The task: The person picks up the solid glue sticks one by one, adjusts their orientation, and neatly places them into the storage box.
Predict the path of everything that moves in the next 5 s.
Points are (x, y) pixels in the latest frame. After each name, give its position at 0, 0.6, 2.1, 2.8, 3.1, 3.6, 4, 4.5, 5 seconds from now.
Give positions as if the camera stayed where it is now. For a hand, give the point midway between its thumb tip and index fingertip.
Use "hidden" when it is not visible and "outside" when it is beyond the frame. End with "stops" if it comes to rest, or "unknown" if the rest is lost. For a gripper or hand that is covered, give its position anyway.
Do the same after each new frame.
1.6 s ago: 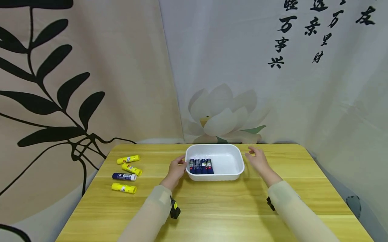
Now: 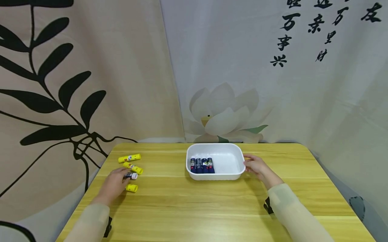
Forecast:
dark blue glue stick with white end: (127, 175) (128, 175) (130, 163) (143, 157) (155, 157) (176, 156) (192, 155) (209, 160) (216, 163)
left hand: (128, 173) (129, 174) (128, 161) (132, 151) (147, 151) (171, 150) (190, 150) (208, 155) (215, 158)

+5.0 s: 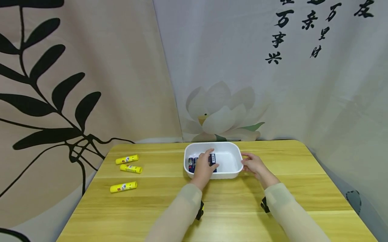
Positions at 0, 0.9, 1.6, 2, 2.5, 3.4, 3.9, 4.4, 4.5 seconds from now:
yellow glue stick: (124, 187) (124, 187) (124, 187) (124, 187) (126, 186) (130, 177) (137, 175) (151, 170) (155, 168)
left hand: (212, 156) (209, 161) (181, 162) (152, 173) (129, 181) (129, 174) (137, 169) (147, 162) (151, 161)

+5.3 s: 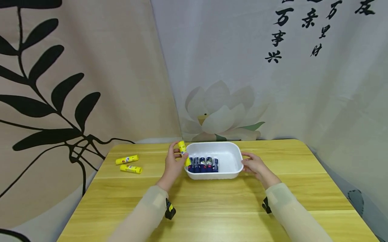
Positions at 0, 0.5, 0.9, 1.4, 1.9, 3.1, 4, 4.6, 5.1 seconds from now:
yellow glue stick: (184, 154) (206, 155) (216, 159) (219, 160) (226, 164) (233, 164) stops
left hand: (180, 148) (202, 149) (214, 152) (217, 161) (217, 165) (172, 159) (132, 168) (129, 169) (126, 170)

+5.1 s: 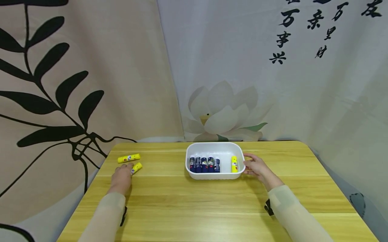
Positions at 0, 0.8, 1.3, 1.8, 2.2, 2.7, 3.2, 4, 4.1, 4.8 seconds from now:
yellow glue stick: (134, 170) (148, 163) (156, 163) (175, 153) (193, 152) (213, 156) (223, 159) (229, 164) stops
left hand: (128, 168) (147, 159) (154, 158) (171, 148) (189, 148) (212, 152) (222, 156) (218, 155) (216, 154) (171, 154)

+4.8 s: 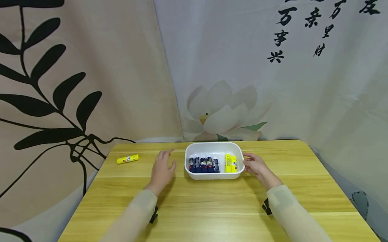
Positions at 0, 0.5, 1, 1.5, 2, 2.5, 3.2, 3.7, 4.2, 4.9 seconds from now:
yellow glue stick: (128, 159) (128, 159) (128, 159) (128, 159) (127, 160) (127, 159) (128, 162) (132, 164) (136, 163) (166, 162)
left hand: (170, 155) (137, 160) (141, 162) (137, 162) (137, 163) (137, 164) (134, 162) (131, 164) (134, 158) (162, 156)

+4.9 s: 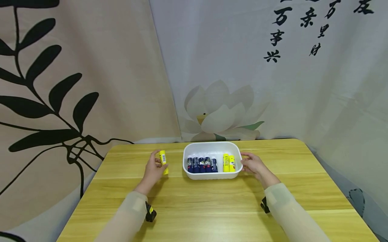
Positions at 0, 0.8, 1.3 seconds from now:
yellow glue stick: (164, 163) (198, 156) hidden
left hand: (160, 156) (195, 151) unknown

